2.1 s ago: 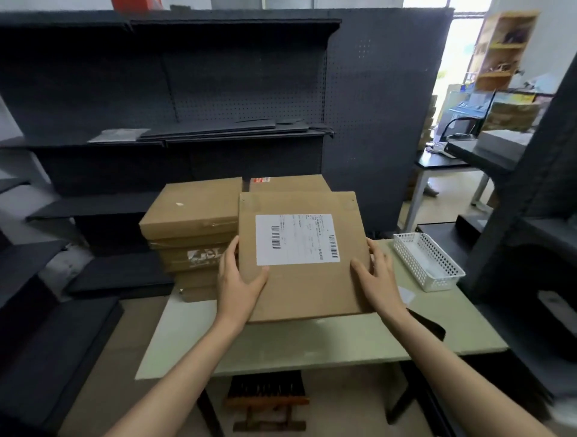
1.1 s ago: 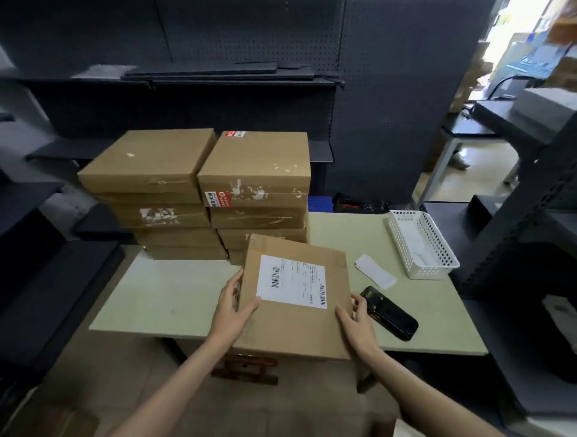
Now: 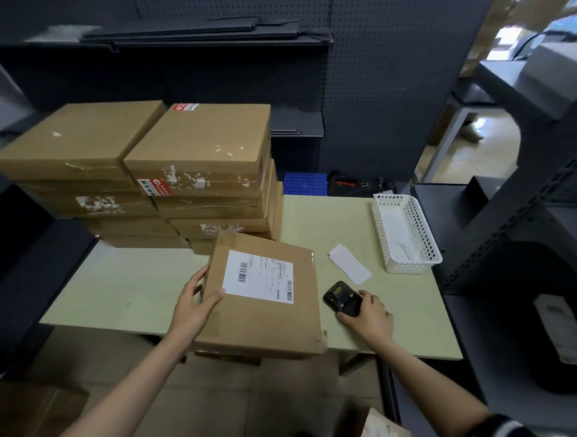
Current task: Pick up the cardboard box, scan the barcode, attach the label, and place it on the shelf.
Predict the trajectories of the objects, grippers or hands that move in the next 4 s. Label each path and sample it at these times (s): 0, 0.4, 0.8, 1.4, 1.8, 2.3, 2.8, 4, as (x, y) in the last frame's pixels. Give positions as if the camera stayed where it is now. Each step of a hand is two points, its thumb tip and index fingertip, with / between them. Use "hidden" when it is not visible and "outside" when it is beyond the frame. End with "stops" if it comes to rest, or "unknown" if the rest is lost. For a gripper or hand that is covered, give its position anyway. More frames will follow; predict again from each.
cardboard box with white shipping label: (261, 296) (262, 294) (242, 293) (226, 298) (223, 301) (233, 306) (249, 313) (275, 305)
black handheld barcode scanner: (348, 303) (346, 302) (344, 289) (307, 291) (300, 294) (321, 310) (338, 317) (364, 316)
left hand: (222, 289)/(208, 265) (222, 288)/(208, 265) (213, 281)/(201, 255) (206, 281)/(196, 249) (203, 283)/(194, 252) (204, 294)/(196, 263) (227, 306)/(222, 277) (267, 283)/(251, 270)
right hand: (338, 312)/(360, 292) (336, 315)/(357, 299) (336, 301)/(358, 286) (302, 307)/(317, 278) (293, 311)/(307, 276) (306, 331)/(329, 300) (323, 334)/(348, 309) (350, 276)/(361, 261)

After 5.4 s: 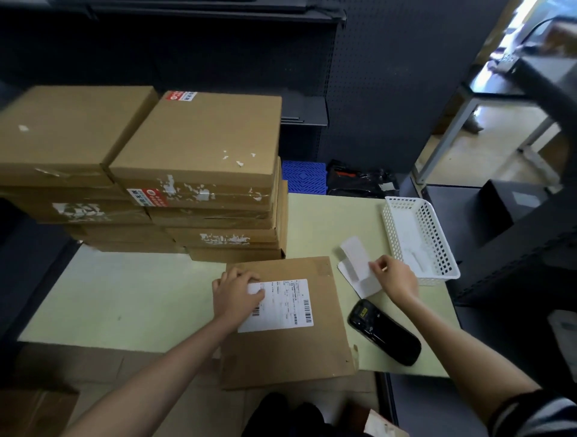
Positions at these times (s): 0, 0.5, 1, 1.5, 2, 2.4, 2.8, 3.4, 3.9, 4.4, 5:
white adhesive label: (356, 258) (306, 240) (293, 238) (299, 245) (315, 248) (321, 248) (322, 252) (304, 284) (319, 283) (357, 283) (417, 320)
label backing paper: hidden hidden hidden hidden hidden hidden hidden hidden (302, 284) (292, 274) (393, 263)
left hand: (262, 287)/(260, 277) (296, 262)/(294, 269) (284, 252)/(286, 261) (292, 256)/(291, 265) (302, 273)/(301, 276) (307, 273)/(306, 276) (308, 273)/(307, 277) (307, 277)/(305, 279) (289, 275)/(282, 278) (282, 264)/(277, 267) (386, 254)/(379, 259)
right hand: (371, 261)/(375, 271) (324, 251)/(323, 258) (315, 258)/(310, 266) (315, 264)/(312, 268) (326, 258)/(323, 265) (331, 259)/(328, 265) (329, 264)/(330, 260) (309, 278)/(315, 278) (346, 280)/(349, 283) (385, 290)/(390, 293) (412, 308)/(410, 307)

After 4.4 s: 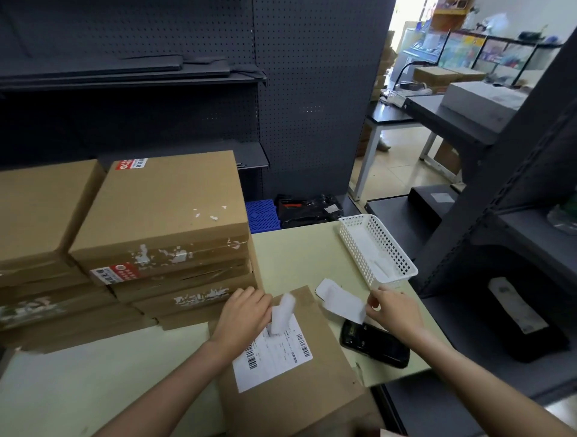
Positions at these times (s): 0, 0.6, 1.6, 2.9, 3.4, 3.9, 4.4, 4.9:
white adhesive label: (343, 304) (398, 325) (390, 290) (261, 311) stops
label backing paper: (282, 314) (368, 276) hidden hidden hidden hidden hidden hidden
left hand: (270, 306)/(266, 311) (360, 270)/(355, 275) (382, 269)/(377, 270) (239, 308)/(237, 313) (241, 312)/(239, 316) (241, 318)/(224, 299) (245, 328)/(239, 317) (241, 342)/(232, 320)
right hand: (367, 303)/(372, 304) (395, 311)/(393, 311) (380, 267)/(383, 271) (281, 293)/(280, 300) (281, 298)/(283, 303) (283, 303)/(279, 292) (280, 324)/(273, 305) (287, 316)/(281, 295)

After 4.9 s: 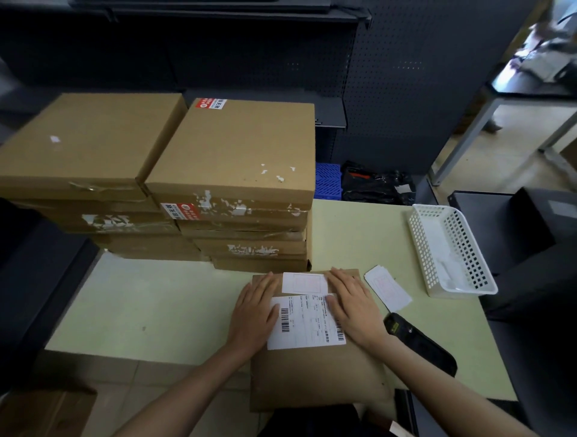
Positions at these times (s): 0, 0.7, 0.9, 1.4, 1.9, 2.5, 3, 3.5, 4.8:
cardboard box with white shipping label: (316, 338) (317, 345) (318, 346) (270, 368) outside hidden hidden hidden hidden
white adhesive label: (305, 284) (304, 291) (305, 291) (251, 309) outside hidden hidden hidden hidden
left hand: (278, 303)/(275, 279) (269, 324)/(255, 302) (268, 331)/(245, 303) (195, 364)/(163, 341) outside unknown
right hand: (329, 294)/(328, 271) (359, 315)/(365, 304) (363, 313)/(366, 302) (323, 310)/(329, 287) (123, 386)/(146, 322) outside unknown

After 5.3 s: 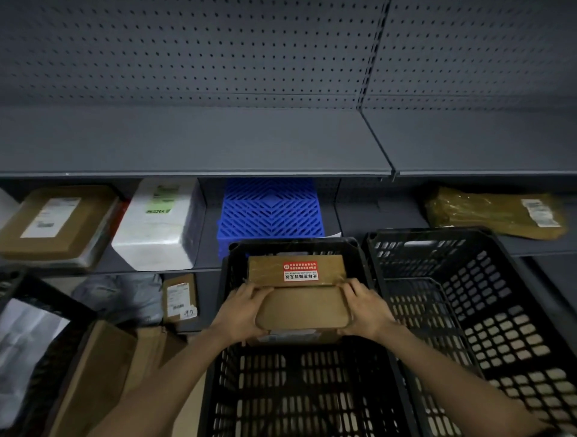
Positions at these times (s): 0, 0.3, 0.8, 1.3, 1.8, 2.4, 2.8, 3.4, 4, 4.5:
cardboard box with white shipping label: (302, 315) (304, 310) (297, 314) (297, 330) (297, 330) hidden hidden hidden hidden hidden
left hand: (270, 331)/(271, 283) (274, 324)/(275, 281) (279, 322)/(290, 297) (339, 312)/(346, 301) outside unknown
right hand: (335, 330)/(337, 282) (336, 324)/(339, 278) (336, 323)/(330, 286) (386, 316)/(381, 300) outside unknown

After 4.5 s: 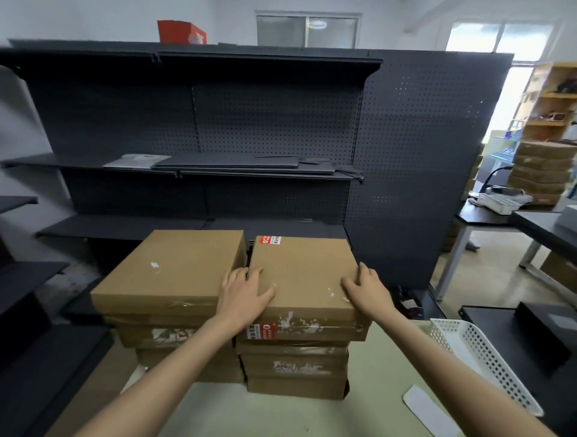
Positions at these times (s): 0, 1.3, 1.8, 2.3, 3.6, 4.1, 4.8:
cardboard box with red stickers: (303, 285) outside outside outside outside outside outside
left hand: (275, 281)/(261, 261) outside/(255, 420) outside outside outside/(224, 421) outside/(285, 409) outside
right hand: (343, 275)/(362, 259) outside outside outside outside/(313, 412) outside/(342, 407) outside

